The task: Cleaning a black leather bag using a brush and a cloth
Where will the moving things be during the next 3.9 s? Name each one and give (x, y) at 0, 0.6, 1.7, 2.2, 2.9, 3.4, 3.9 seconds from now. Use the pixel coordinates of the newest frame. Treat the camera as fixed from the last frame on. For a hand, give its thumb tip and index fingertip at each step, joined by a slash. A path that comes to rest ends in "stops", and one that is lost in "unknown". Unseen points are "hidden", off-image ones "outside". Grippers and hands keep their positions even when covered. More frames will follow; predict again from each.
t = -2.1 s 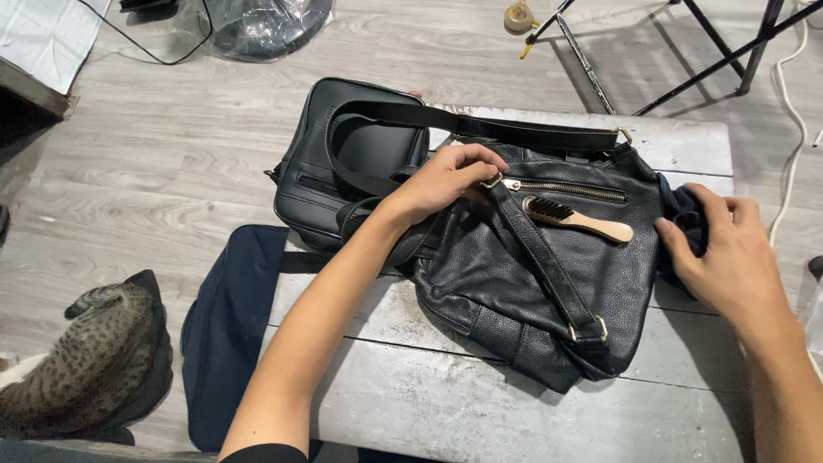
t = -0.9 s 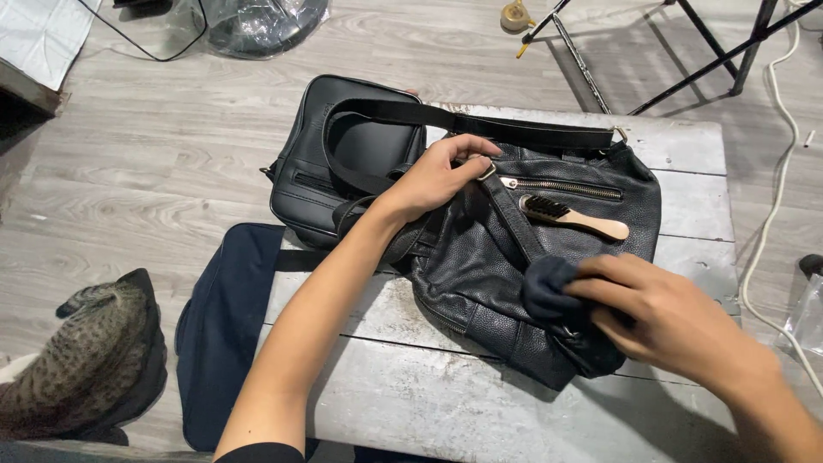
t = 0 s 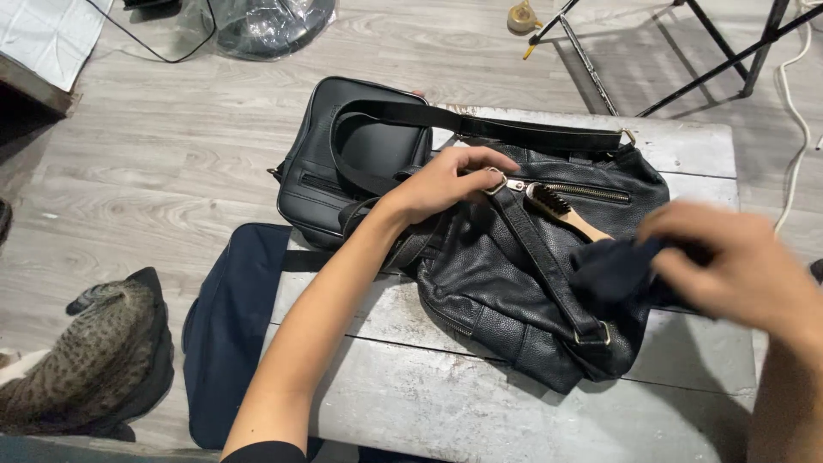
wooden-handled brush: (570, 216) (570, 216) (570, 216) (570, 216) (574, 221) (568, 199) (501, 185)
dark navy cloth: (620, 274) (645, 174) (651, 178) stops
left hand: (502, 176)/(517, 173) (464, 217)/(471, 211) (464, 194)/(471, 210) (461, 192)/(470, 207) (459, 185)/(470, 190) (461, 221)/(465, 198) (466, 187)/(464, 182)
right hand: (663, 256)/(643, 244) (608, 193)/(637, 154) (779, 328)/(770, 316) unknown

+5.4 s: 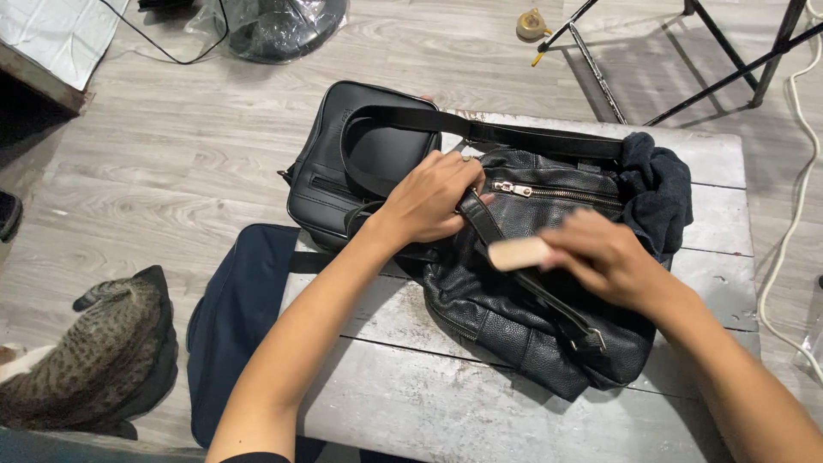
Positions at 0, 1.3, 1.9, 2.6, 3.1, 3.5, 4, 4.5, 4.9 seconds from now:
wooden-handled brush: (530, 252) (518, 256) (524, 241) (572, 313) (507, 228) (614, 342) (506, 197) (618, 349) (619, 228)
left hand: (483, 204)/(475, 190) (467, 216)/(483, 195) (465, 217)/(481, 196) (491, 208)/(480, 196) (472, 216)/(479, 196) (483, 208)/(480, 195) (469, 219)/(477, 195) (483, 209)/(479, 195) (467, 241)/(466, 224)
right hand: (551, 260)/(538, 236) (534, 260)/(521, 243) (540, 250)/(534, 235) (590, 309)/(558, 296) (530, 233)/(513, 218) (638, 341)/(604, 325) (525, 211)/(519, 195) (648, 354)/(618, 332) (623, 253)/(621, 251)

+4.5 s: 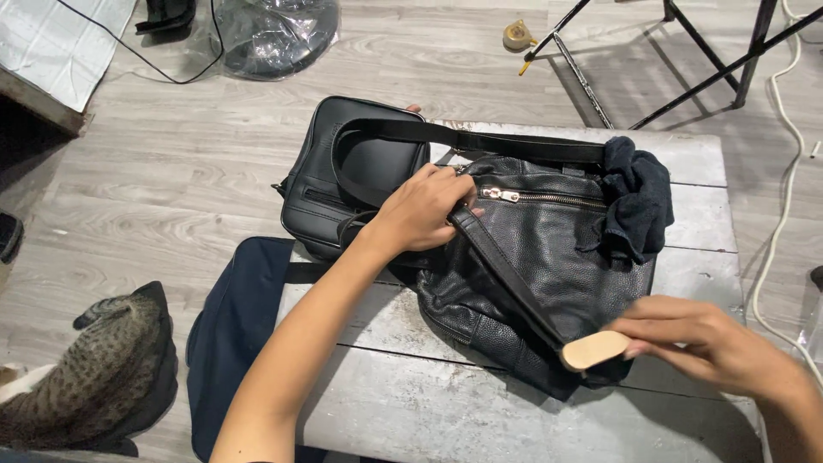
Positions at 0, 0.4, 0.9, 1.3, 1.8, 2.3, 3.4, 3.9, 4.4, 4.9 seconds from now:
wooden-handled brush: (602, 347) (599, 230) (629, 294) (629, 294) (629, 294) (629, 294) (629, 294) (629, 294) (629, 294) (600, 278)
dark navy cloth: (634, 199) (634, 199) (634, 199) (623, 175) (453, 236) (559, 323) (636, 184) (679, 189) (690, 195) (696, 208)
left hand: (470, 216)/(464, 203) (453, 247)/(452, 231) (441, 203)/(469, 211) (446, 214)/(465, 213) (451, 214)/(456, 214) (442, 201)/(466, 204) (427, 220)/(454, 216) (395, 315)/(396, 300) (454, 332)/(448, 305) (483, 149)/(488, 127)
right hand: (632, 351)/(603, 330) (605, 254)/(604, 252) (599, 231)/(619, 202) (632, 181)/(637, 151) (476, 248)/(453, 226) (581, 372)/(561, 353) (648, 193)/(635, 165) (696, 196)/(695, 156) (687, 214)/(702, 192) (609, 309)/(623, 285)

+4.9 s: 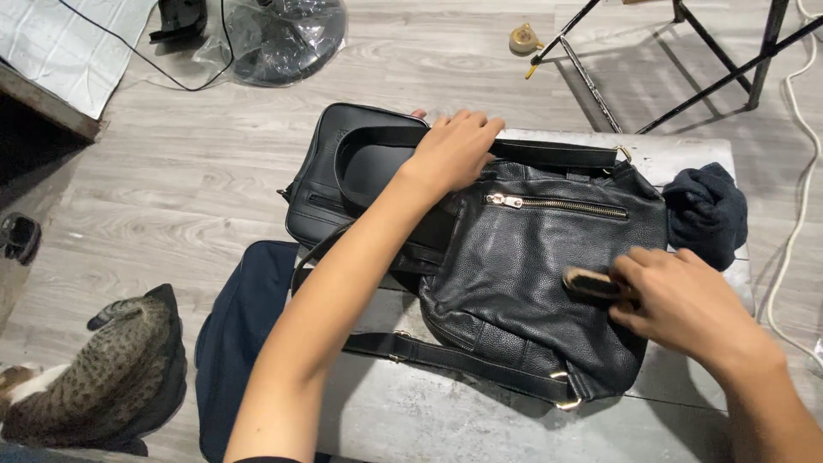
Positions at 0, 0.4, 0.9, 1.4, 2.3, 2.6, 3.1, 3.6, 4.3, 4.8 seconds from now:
wooden-handled brush: (604, 287) (577, 240) (598, 240) (564, 226) (506, 271) (497, 283) (519, 255) (578, 213) (504, 270) (577, 211)
left hand: (488, 156)/(492, 133) (487, 155)/(482, 134) (470, 257)/(480, 231) (496, 285)/(484, 266) (498, 306)/(502, 269) (481, 315)/(511, 285) (472, 305)/(509, 278) (472, 308)/(514, 268) (487, 307)/(504, 255) (483, 309)/(509, 262)
right hand: (615, 318)/(630, 294) (584, 260)/(597, 252) (591, 257)/(591, 231) (573, 254)/(572, 200) (536, 304)/(518, 278) (528, 319)/(509, 289) (556, 296)/(530, 254) (593, 259)/(580, 213) (547, 307)/(522, 264) (592, 259)/(577, 210)

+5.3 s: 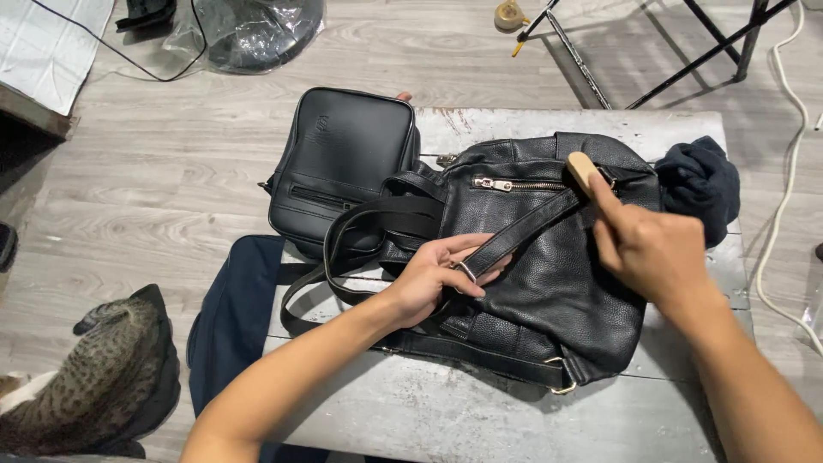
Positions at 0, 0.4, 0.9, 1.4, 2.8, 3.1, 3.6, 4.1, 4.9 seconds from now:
wooden-handled brush: (588, 176) (530, 219) (474, 274) (517, 227) (481, 271) (594, 175) (492, 255) (542, 187) (502, 195)
dark navy cloth: (698, 188) (698, 188) (698, 188) (698, 188) (698, 188) (698, 188) (698, 188) (698, 188) (682, 184)
left hand: (477, 300)/(500, 240) (479, 298)/(493, 235) (471, 303)/(492, 228) (479, 296)/(489, 226) (478, 296)/(486, 224) (480, 290)/(485, 225) (478, 294)/(480, 224) (495, 321)/(518, 276) (475, 303)/(505, 281)
right hand: (599, 224)/(581, 179) (562, 262)/(536, 227) (519, 309)/(492, 277) (559, 270)/(527, 231) (528, 311)/(494, 274) (603, 226)/(581, 179) (527, 300)/(513, 286) (579, 201)/(567, 170) (673, 220)/(661, 161)

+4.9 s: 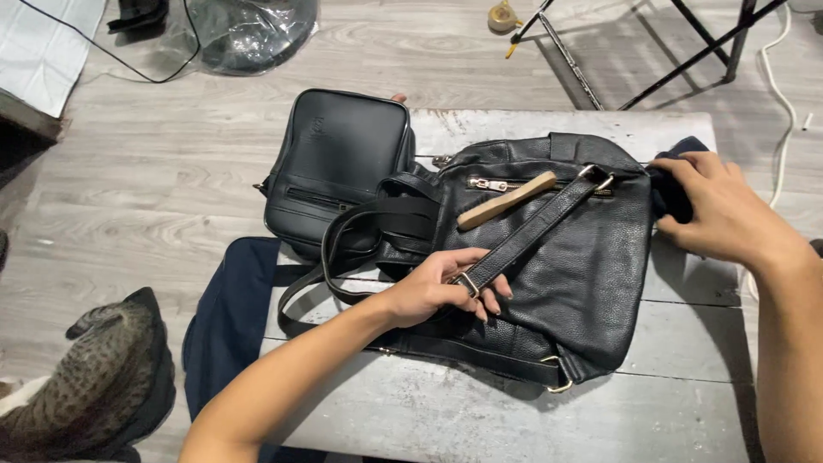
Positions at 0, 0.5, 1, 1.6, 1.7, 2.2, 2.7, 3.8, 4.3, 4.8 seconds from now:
dark navy cloth: (675, 184) (453, 275) (535, 250) (541, 211) (494, 260) (543, 207) (559, 191) (561, 192) (542, 196) (477, 256)
left hand: (473, 303)/(503, 281) (482, 311)/(503, 263) (483, 317)/(506, 261) (488, 315)/(505, 256) (481, 314)/(500, 254) (486, 312)/(502, 250) (486, 308)/(500, 245) (484, 311)/(497, 247) (485, 310)/(499, 245) (481, 312)/(496, 254)
right hand: (666, 219)/(654, 162) (498, 306)/(469, 286) (536, 270)/(515, 244) (551, 251)/(531, 223) (514, 301)/(486, 275) (546, 255)/(527, 229) (576, 226)/(556, 201) (577, 228)/(560, 205) (563, 234)/(540, 213) (529, 287)/(496, 270)

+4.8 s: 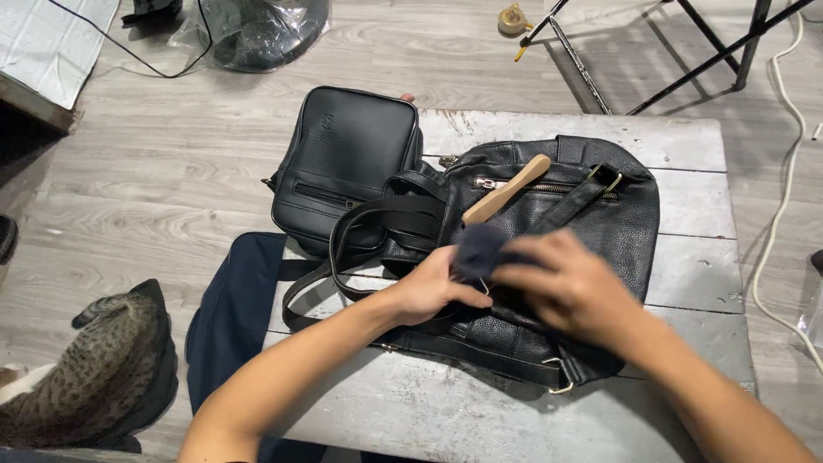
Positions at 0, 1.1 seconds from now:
dark navy cloth: (484, 255) (674, 179)
left hand: (485, 311)/(502, 254) (468, 254)/(460, 252)
right hand: (534, 287)/(502, 270) (650, 170)/(670, 145)

